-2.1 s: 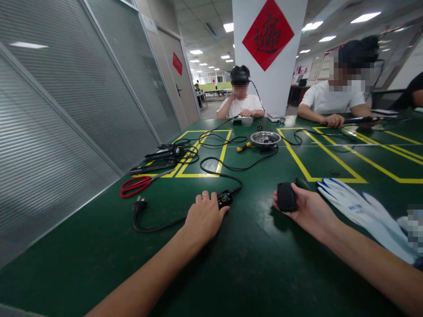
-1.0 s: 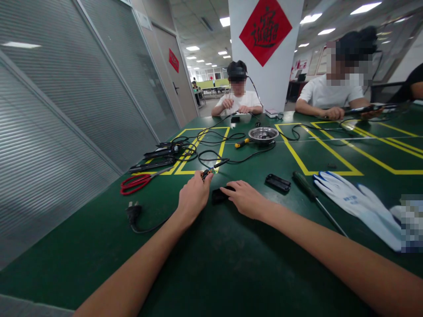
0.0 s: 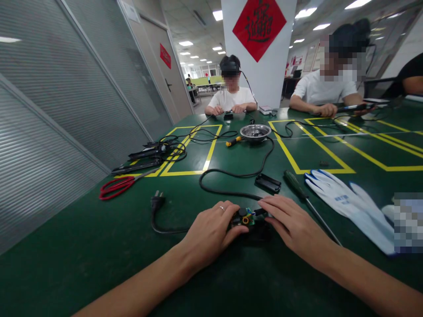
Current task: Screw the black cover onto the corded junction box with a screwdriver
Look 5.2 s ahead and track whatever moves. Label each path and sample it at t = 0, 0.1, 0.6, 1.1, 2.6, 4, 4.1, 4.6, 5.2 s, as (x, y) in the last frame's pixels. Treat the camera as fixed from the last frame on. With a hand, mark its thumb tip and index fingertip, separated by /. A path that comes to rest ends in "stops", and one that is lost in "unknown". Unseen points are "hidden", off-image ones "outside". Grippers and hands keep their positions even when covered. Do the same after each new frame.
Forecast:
black plastic cover: (268, 183) (268, 183) (268, 183) (268, 183) (282, 196) (286, 183) (283, 184) (238, 219) (244, 236)
black junction box base shell: (253, 234) (253, 234) (252, 232) (252, 233) (243, 231) (248, 225) (248, 225) (248, 225) (247, 242)
circuit board with black power cord: (245, 217) (248, 223) (253, 225) (254, 229) (247, 220) (251, 220) (251, 220) (251, 220) (246, 233)
left hand: (247, 229)/(241, 214) (249, 234)/(245, 218) (245, 242)/(256, 216) (247, 241)/(257, 224) (251, 247)/(257, 217) (237, 204)/(246, 204) (242, 206)/(248, 199) (238, 237)/(245, 200) (251, 255)/(253, 220)
right hand: (270, 221)/(259, 206) (269, 222)/(258, 212) (274, 224)/(263, 217) (274, 225)/(263, 222) (287, 203)/(287, 190) (293, 196)/(298, 182) (291, 198)/(296, 183) (289, 212)/(286, 199) (295, 200)/(290, 195)

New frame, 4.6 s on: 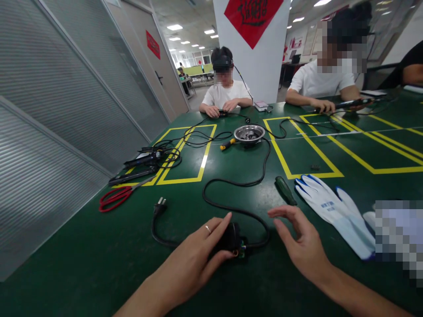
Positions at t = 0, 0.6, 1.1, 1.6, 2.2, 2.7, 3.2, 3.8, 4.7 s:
black plastic cover: (228, 237) (235, 248) (236, 234) stops
black junction box base shell: (237, 253) (236, 257) (237, 242) (236, 245) (236, 239) stops
circuit board with black power cord: (238, 251) (235, 251) (235, 237) (234, 238) (234, 234) stops
long screwdriver with dark green handle: (290, 200) (290, 200) (306, 200) (321, 184) (319, 193) (320, 205) (319, 205) (316, 206) (315, 206)
small black screw: hidden hidden hidden (264, 181) (254, 194) (246, 224) stops
left hand: (229, 253)/(235, 218) (242, 265)/(244, 232) (243, 245)/(241, 212) (247, 252)/(246, 216) (240, 246)/(245, 230) (241, 250)/(246, 232) (241, 250)/(246, 231) (241, 249)/(247, 229) (241, 248)/(248, 228)
right hand: (276, 226)/(274, 213) (283, 213)/(278, 208) (292, 191)/(294, 192) (315, 182)/(315, 180) (319, 192)/(323, 188) (322, 200)/(324, 196) (320, 201)/(322, 198) (316, 200)/(318, 199) (316, 202)/(317, 197)

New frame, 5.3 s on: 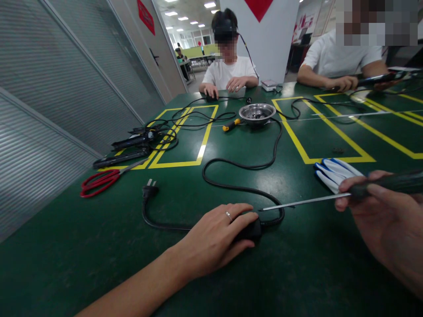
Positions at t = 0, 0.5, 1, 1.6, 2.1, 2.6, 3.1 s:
long screwdriver with dark green handle: (352, 193) hidden hidden (327, 205) (322, 206) (343, 193) (359, 191)
small black screw: (291, 207) hidden hidden (242, 228) (244, 230) (257, 210) (266, 210)
left hand: (251, 244)/(259, 218) (240, 231)/(245, 217) (237, 229)/(247, 219) (235, 216)/(245, 224) (237, 236)/(240, 234) (237, 241)/(240, 239) (241, 249)/(242, 236)

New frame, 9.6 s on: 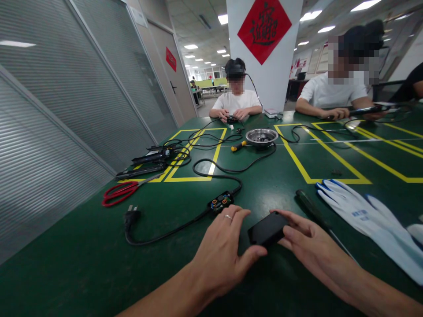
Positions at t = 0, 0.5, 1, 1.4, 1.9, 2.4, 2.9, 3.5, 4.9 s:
black plastic cover: (268, 230) (306, 211) (289, 188) (295, 198) (295, 198) (295, 198) (295, 198) (296, 200) (260, 233)
black junction box base shell: (221, 206) (221, 206) (221, 206) (221, 206) (250, 221) (262, 250) (261, 249) hidden hidden
circuit board with black power cord: (221, 202) (221, 202) (208, 187) (204, 183) (210, 187) (256, 230) (264, 243) (255, 241) (256, 244)
left hand: (263, 243)/(252, 213) (228, 208)/(217, 194) (214, 188)/(207, 182) (210, 185)/(203, 181) (216, 189)/(209, 185) (258, 241)/(253, 225) (261, 260)/(266, 234) (260, 255)/(278, 233) (263, 244)/(257, 210)
right hand: (285, 226)/(271, 211) (314, 197)/(298, 198) (291, 190)/(288, 183) (248, 208)/(239, 192) (259, 232)/(248, 207) (294, 245)/(283, 221) (288, 246)/(272, 239) (300, 211)/(294, 194) (287, 268)/(283, 229)

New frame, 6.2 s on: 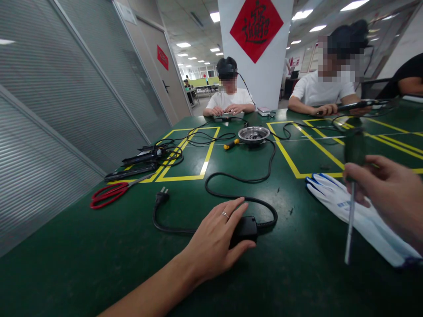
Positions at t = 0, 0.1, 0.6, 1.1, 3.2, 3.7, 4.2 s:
black plastic cover: (242, 229) (242, 229) (245, 228) (245, 228) (241, 228) (242, 220) (245, 217)
black junction box base shell: (243, 240) (244, 238) (247, 235) (247, 235) (242, 238) (243, 228) (246, 226)
circuit board with black power cord: (241, 232) (242, 231) (244, 230) (244, 230) (241, 231) (242, 222) (245, 220)
long screwdriver with dark green handle: (354, 185) (371, 179) (336, 192) (348, 204) hidden hidden (334, 211)
small black screw: (278, 190) (278, 190) (277, 189) (259, 209) hidden hidden hidden
small black screw: (291, 211) (291, 211) (291, 211) (291, 211) (291, 211) (269, 213) (244, 215)
left hand: (252, 245)/(250, 205) (249, 243)/(252, 214) (247, 243)/(255, 226) (246, 243)/(255, 226) (243, 249)/(247, 220) (238, 235)/(245, 210) (239, 233)/(242, 211)
right hand: (346, 169)/(342, 168) (385, 159)/(379, 157) (335, 193)/(358, 181) (361, 195)/(378, 185) unknown

